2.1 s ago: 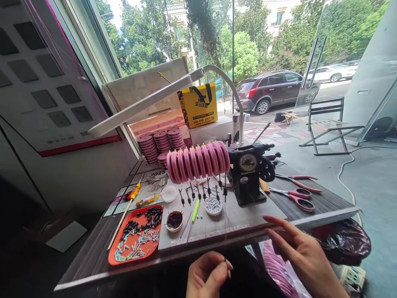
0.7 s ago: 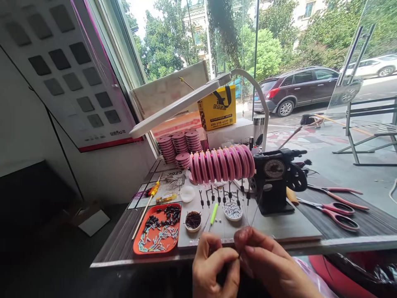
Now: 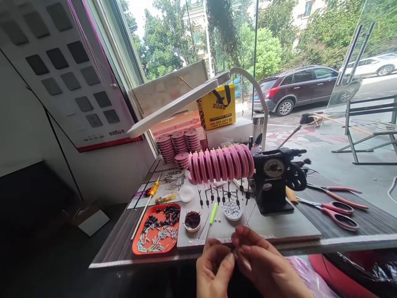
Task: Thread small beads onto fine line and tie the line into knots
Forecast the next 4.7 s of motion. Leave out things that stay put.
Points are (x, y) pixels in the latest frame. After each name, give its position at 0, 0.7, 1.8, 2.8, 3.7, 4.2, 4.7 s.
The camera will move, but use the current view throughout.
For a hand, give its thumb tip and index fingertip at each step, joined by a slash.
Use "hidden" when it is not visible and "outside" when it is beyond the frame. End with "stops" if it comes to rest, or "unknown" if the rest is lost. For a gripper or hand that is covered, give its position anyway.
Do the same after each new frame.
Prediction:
fine pink line with small dark beads: (234, 249) (239, 255) (240, 255) (248, 257) (231, 243) (230, 231) (240, 248)
left hand: (232, 252)/(235, 261) (237, 258)/(241, 267) (238, 261)/(235, 258) (241, 265)/(239, 261) (233, 250)/(245, 256) (229, 248)/(247, 246) (238, 255)/(236, 256)
right hand: (243, 249)/(237, 231) (255, 269)/(242, 272) (253, 265)/(246, 283) (258, 291)/(243, 285) (231, 229)/(238, 240) (227, 222)/(235, 231) (248, 264)/(247, 278)

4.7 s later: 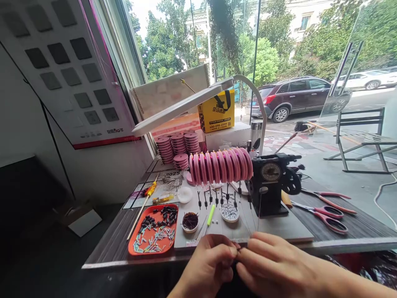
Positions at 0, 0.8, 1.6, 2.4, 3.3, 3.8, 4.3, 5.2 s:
fine pink line with small dark beads: (239, 248) (239, 251) (237, 247) (230, 239) (228, 239) (239, 256) (246, 260) (226, 234)
left hand: (237, 255)/(235, 256) (237, 256)/(243, 263) (233, 253)/(241, 261) (229, 255)/(241, 260) (231, 256)/(244, 264) (238, 260)/(237, 261) (240, 267)/(242, 265) (232, 255)/(243, 251)
right hand: (247, 263)/(246, 277) (236, 239)/(234, 243) (232, 234)/(232, 238) (225, 233)/(228, 236) (223, 235)/(227, 240) (245, 285)/(235, 291) outside (225, 225)/(228, 233)

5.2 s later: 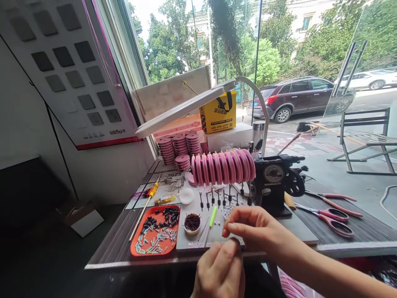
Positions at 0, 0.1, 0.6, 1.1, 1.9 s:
fine pink line with small dark beads: (228, 236) (230, 239) (246, 261) (227, 237) (243, 261)
left hand: (234, 257)/(246, 253) (235, 255)/(247, 259) (241, 268)/(244, 267) (228, 257)/(238, 253) (238, 267)/(238, 262)
right hand: (228, 227)/(230, 234) (231, 237)/(233, 239) (263, 297)/(247, 293) (222, 231)/(230, 239) (256, 289)/(239, 281)

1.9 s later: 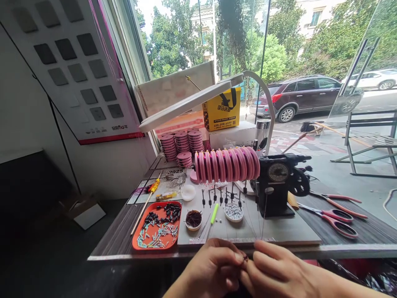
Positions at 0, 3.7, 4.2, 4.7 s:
fine pink line with small dark beads: (246, 258) (252, 262) (251, 259) (253, 264)
right hand: (260, 285)/(241, 277) (255, 264)/(261, 286) (266, 267)/(254, 275) (262, 266)/(262, 279)

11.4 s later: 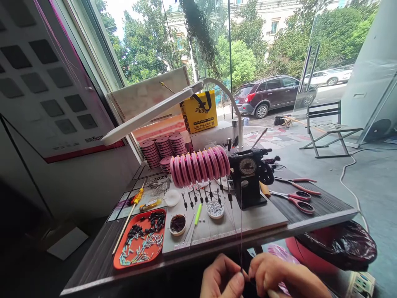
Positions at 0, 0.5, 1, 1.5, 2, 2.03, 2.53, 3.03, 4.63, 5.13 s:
fine pink line with small dark beads: hidden (242, 269) (242, 261) (240, 258) (232, 259) (230, 260) (180, 259) (174, 260) (212, 266) (185, 284)
green-handled threading needle: (196, 223) (196, 223) (196, 223) (196, 223) (196, 223) (196, 223) (196, 223) (197, 230) (187, 232) (187, 232)

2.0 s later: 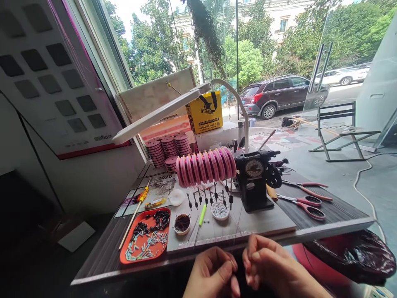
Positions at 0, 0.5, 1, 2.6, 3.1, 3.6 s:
fine pink line with small dark beads: (236, 262) (186, 257) (180, 258) (217, 266) (190, 282) (161, 268)
green-handled threading needle: (201, 223) (201, 223) (202, 230) (192, 231) stops
left hand: (234, 261)/(232, 270) (190, 256)/(185, 264) (187, 252)/(176, 260) (205, 251)/(202, 254) (182, 270)/(190, 266) (145, 278)/outside
right hand: (249, 254)/(254, 261) (208, 256)/(205, 264) (193, 250)/(189, 258) unknown

